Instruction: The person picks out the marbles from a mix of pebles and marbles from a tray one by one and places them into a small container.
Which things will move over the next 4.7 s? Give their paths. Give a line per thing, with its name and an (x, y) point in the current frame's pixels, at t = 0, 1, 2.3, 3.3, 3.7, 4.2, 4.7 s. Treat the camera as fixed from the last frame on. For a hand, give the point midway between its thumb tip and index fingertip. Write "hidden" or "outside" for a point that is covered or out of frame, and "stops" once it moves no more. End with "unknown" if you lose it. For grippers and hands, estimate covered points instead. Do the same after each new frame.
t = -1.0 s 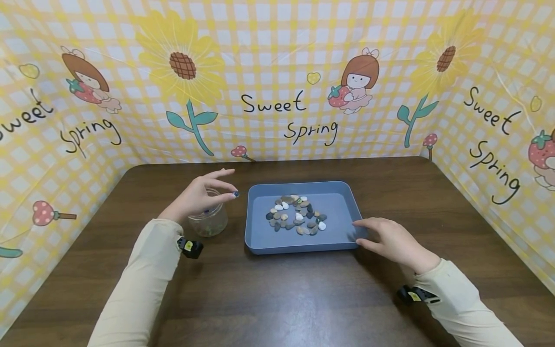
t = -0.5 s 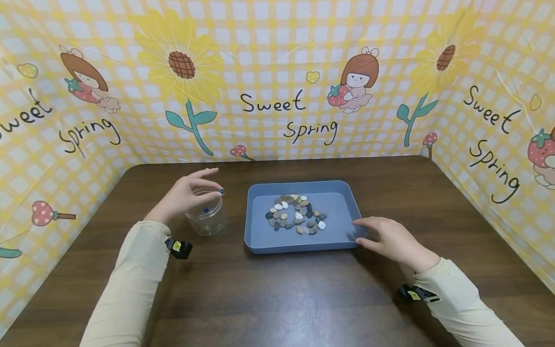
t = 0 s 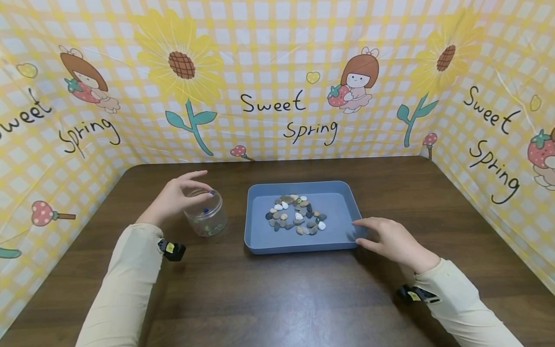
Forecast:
left hand: (205, 195) (205, 199) (262, 187) (294, 189) (301, 196) (307, 200) (309, 209)

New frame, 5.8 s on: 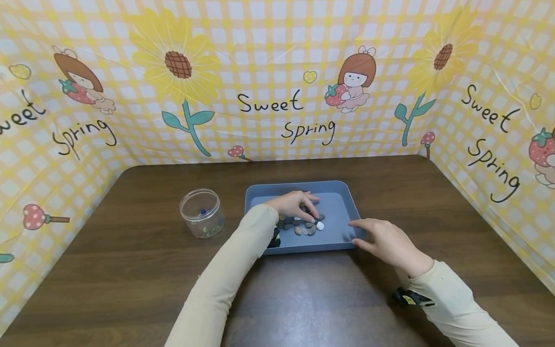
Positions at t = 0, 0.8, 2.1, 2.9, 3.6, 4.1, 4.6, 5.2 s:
green glass marble: (317, 220) (317, 218) (309, 205) (302, 204) (296, 201) (291, 198) (286, 195) (276, 192)
left hand: (306, 220) (306, 217) (297, 205) (290, 203) (285, 201) (280, 198) (275, 196) (265, 194)

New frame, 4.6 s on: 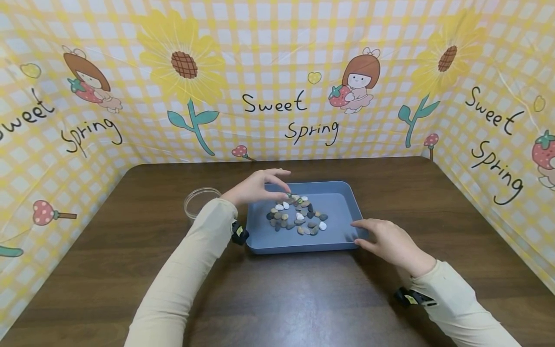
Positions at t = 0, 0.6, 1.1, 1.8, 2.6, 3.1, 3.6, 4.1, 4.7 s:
green glass marble: (290, 195) (279, 192) (270, 190) (259, 187) (240, 183) (227, 184) (217, 189) (214, 197) (215, 205)
left hand: (278, 196) (268, 193) (261, 192) (249, 189) (231, 185) (217, 186) (207, 190) (205, 198) (206, 207)

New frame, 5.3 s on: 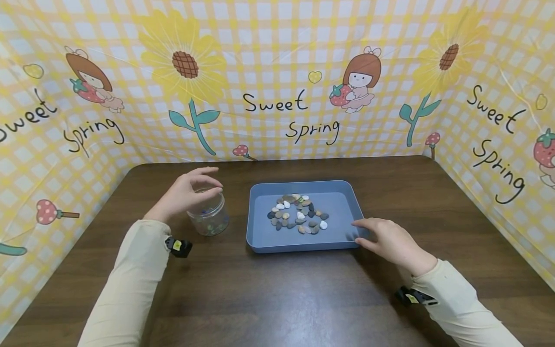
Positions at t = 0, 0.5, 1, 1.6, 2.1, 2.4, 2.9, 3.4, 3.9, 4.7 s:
left hand: (214, 191) (242, 181) (269, 182) (285, 186) (289, 189) (289, 191) (291, 198) (290, 201) (288, 203) (289, 197)

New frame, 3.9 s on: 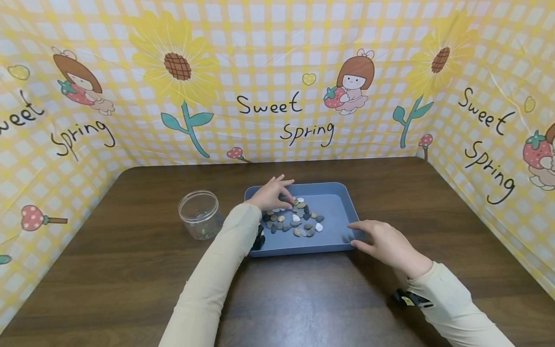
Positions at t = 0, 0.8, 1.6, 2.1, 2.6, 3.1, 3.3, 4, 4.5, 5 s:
red glass marble: (292, 203) (292, 199) (291, 193) (290, 190) (292, 187) (293, 188) (289, 188) (274, 188) (263, 187) (250, 186)
left hand: (283, 206) (284, 200) (281, 194) (281, 191) (281, 188) (283, 190) (280, 190) (264, 189) (254, 189) (241, 189)

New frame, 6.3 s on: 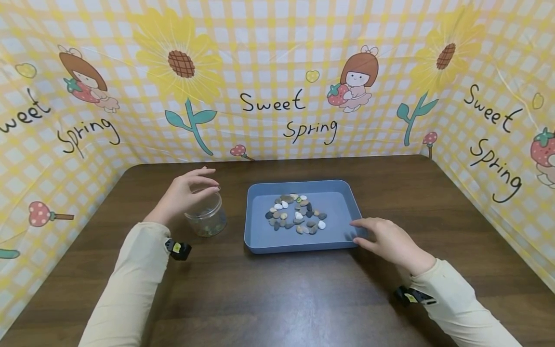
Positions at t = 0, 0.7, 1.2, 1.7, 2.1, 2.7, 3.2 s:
left hand: (211, 189) (207, 195) (209, 199) (210, 197) (220, 189) (252, 181) (276, 179)

